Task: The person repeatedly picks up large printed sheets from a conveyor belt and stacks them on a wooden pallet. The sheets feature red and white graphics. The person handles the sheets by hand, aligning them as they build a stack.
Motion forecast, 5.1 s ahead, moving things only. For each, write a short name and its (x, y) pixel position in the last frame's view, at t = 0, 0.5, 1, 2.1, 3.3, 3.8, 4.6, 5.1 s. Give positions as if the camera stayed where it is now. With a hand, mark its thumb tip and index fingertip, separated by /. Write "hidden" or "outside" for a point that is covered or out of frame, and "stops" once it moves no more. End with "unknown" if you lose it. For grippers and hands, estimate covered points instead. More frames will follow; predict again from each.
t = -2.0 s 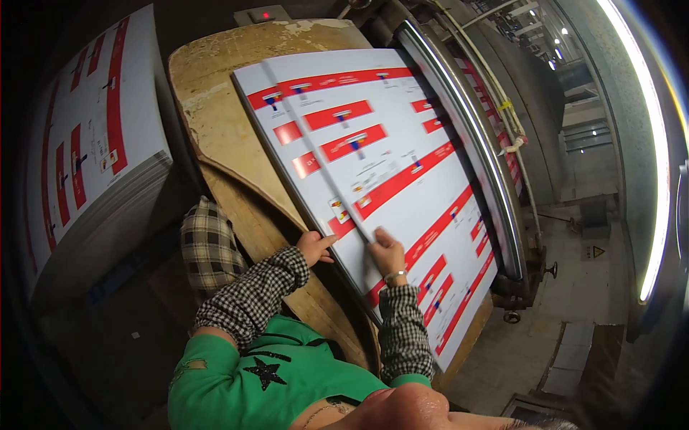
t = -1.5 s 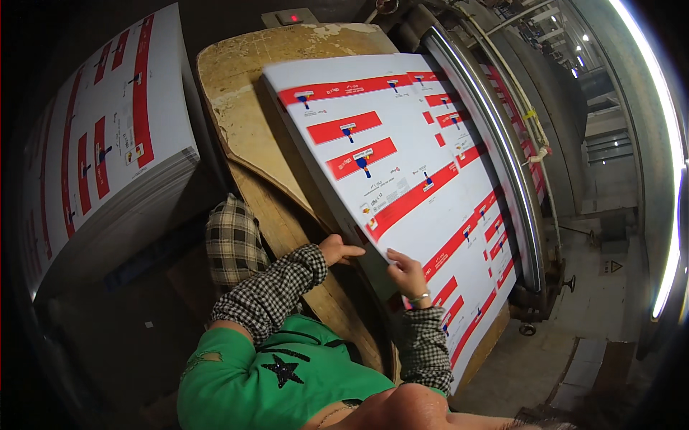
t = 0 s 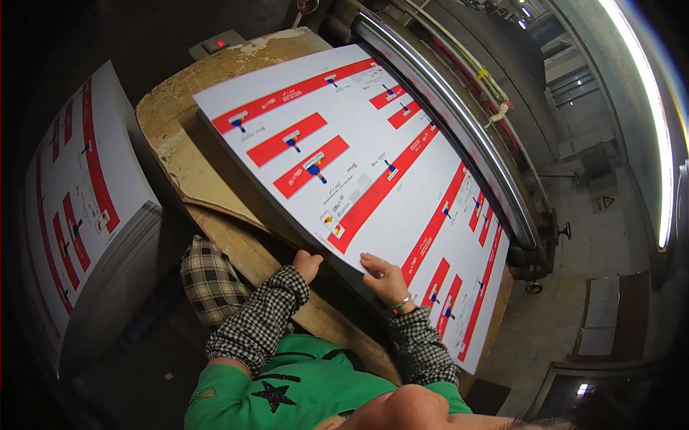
red and white printed sheet: (398, 193) (442, 158) hidden hidden hidden hidden hidden hidden
red and white printed sheet: hidden (374, 203) (408, 186) hidden hidden hidden hidden hidden
red and white printed sheet: hidden hidden hidden hidden (409, 197) (409, 197) (411, 175) hidden
red and white printed sheet: hidden hidden hidden hidden hidden hidden (357, 218) (397, 194)
left hand: (320, 256)/(319, 265) (329, 250)/(332, 255) (315, 250)/(315, 247) (316, 257)/(318, 261) (328, 252)/(326, 253) (327, 257)/(329, 256) (329, 250)/(328, 254) (330, 258)/(332, 259)
right hand: (366, 275)/(364, 260) (348, 260)/(363, 232) (381, 266)/(379, 252) (380, 260)/(377, 247) (342, 280)/(353, 244) (346, 278)/(352, 249) (367, 236)/(373, 226) (368, 265)/(365, 251)

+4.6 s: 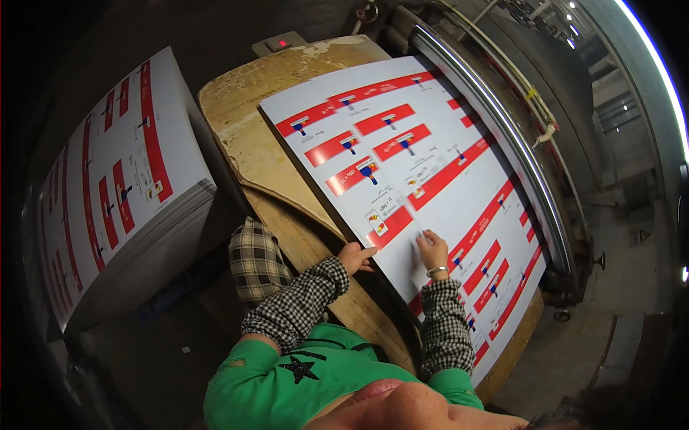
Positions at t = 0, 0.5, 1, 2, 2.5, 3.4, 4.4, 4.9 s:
red and white printed sheet: (407, 220) (449, 199) (465, 200) hidden hidden hidden hidden hidden
red and white printed sheet: hidden hidden hidden (457, 230) (492, 201) hidden hidden hidden
red and white printed sheet: hidden hidden hidden hidden (432, 240) (472, 207) hidden hidden
red and white printed sheet: hidden hidden hidden hidden hidden hidden (440, 216) (454, 214)
left hand: (376, 248)/(375, 252) (376, 255)/(378, 257) (370, 246)/(368, 253) (347, 245)/(351, 247) (368, 245)/(367, 248) (368, 247)/(366, 252) (381, 263)/(385, 255) (361, 255)/(362, 261)
right hand: (415, 238)/(422, 230) (413, 265)/(412, 252) (399, 258)/(401, 247) (392, 278)/(394, 265) (376, 264)/(396, 240) (412, 253)/(416, 244) (405, 275)/(408, 274) (398, 280)/(399, 277)

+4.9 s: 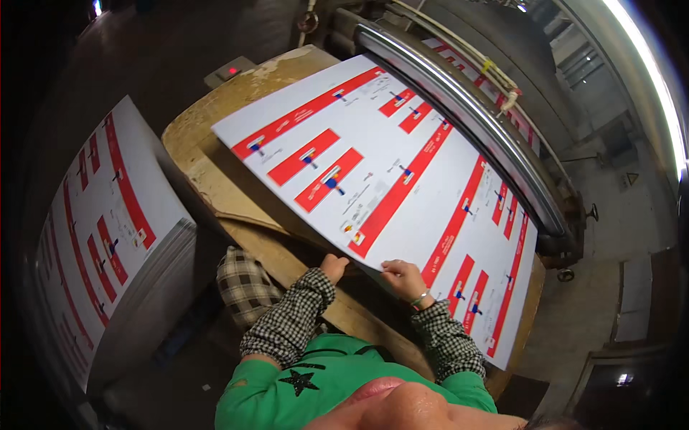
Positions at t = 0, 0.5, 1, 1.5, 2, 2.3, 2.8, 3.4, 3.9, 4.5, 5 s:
red and white printed sheet: hidden (403, 219) (427, 198) (446, 172) hidden hidden hidden hidden hidden hidden hidden
red and white printed sheet: hidden hidden hidden (398, 226) (425, 200) (427, 199) hidden hidden hidden hidden hidden
red and white printed sheet: hidden hidden hidden hidden hidden hidden (432, 235) (432, 235) (432, 235) (439, 236) (480, 199)
left hand: (346, 260)/(349, 265) (356, 255)/(359, 253) (340, 262)/(340, 267) (353, 252)/(357, 254) (343, 260)/(345, 265) (348, 257)/(348, 260) (366, 275)/(368, 272) (368, 285)/(370, 275) (356, 285)/(360, 279) (350, 276)/(352, 277) (354, 290)/(361, 281)
right hand: (387, 273)/(387, 269) (371, 273)/(381, 249) (389, 274)/(385, 258) (383, 254)/(392, 234) (398, 267)/(394, 253) (383, 275)/(382, 262) (378, 299)/(389, 268) (383, 301)/(394, 284) (376, 314)/(385, 298) (384, 306)/(387, 304) (368, 304)/(383, 284)

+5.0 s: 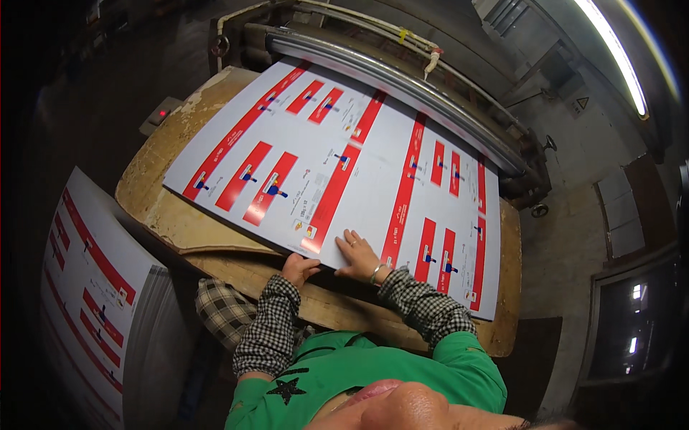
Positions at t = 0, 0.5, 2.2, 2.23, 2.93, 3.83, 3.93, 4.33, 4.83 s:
red and white printed sheet: (371, 188) (371, 188) (371, 188) (371, 188) (371, 188) (378, 162) (382, 148) hidden hidden
left hand: (317, 259)/(319, 248) (316, 253)/(319, 246) (312, 258)/(314, 251) (312, 258)/(314, 252) (310, 245)/(311, 238) (309, 248)/(313, 247) (310, 248)/(314, 245) (312, 259)/(315, 261) (307, 251)/(312, 254)
right hand: (338, 266)/(341, 240) (344, 275)/(348, 244) (330, 263)/(336, 254) (330, 261)/(336, 255) (330, 265)/(337, 236) (342, 243)/(342, 239) (346, 223)/(350, 220) (345, 261)/(343, 249) (342, 264)/(340, 253)

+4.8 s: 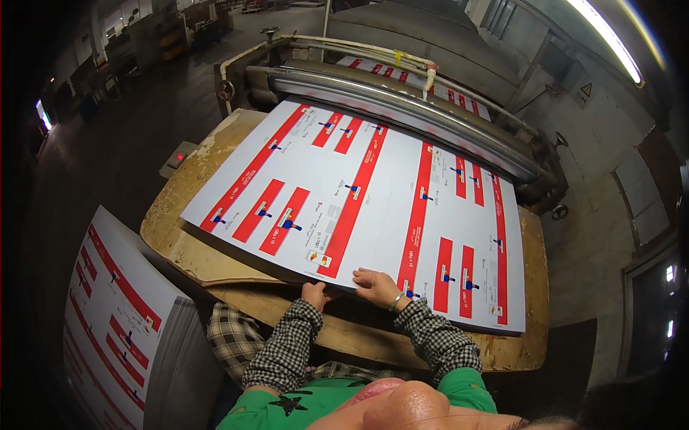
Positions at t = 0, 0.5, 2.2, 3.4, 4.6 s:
stack of printed sheets: (380, 210) (386, 205) (378, 222) (374, 230) (380, 235)
left hand: (325, 279)/(331, 281) (328, 258)/(334, 259) (177, 205)/(166, 208) (177, 228)/(179, 231) (298, 299)/(303, 297)
right hand: (360, 289)/(358, 279) (490, 295)/(497, 296) (538, 320)/(534, 324) (520, 354)/(507, 364) (514, 354)/(510, 361)

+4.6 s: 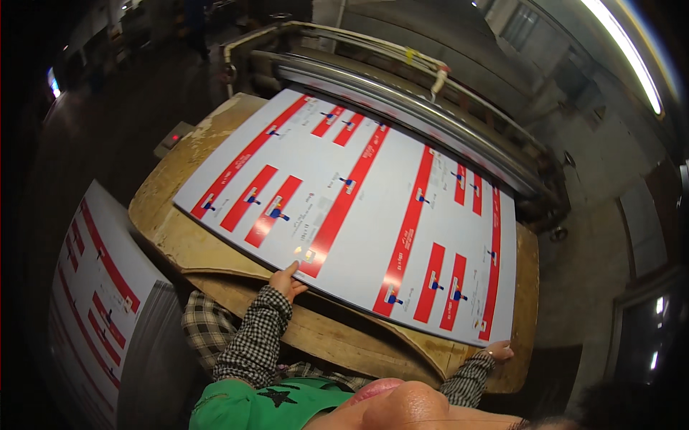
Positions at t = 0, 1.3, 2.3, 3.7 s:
right hand: (504, 330)/(500, 339) (359, 282)/(359, 276) (354, 284)/(351, 269) (347, 290)/(343, 275)

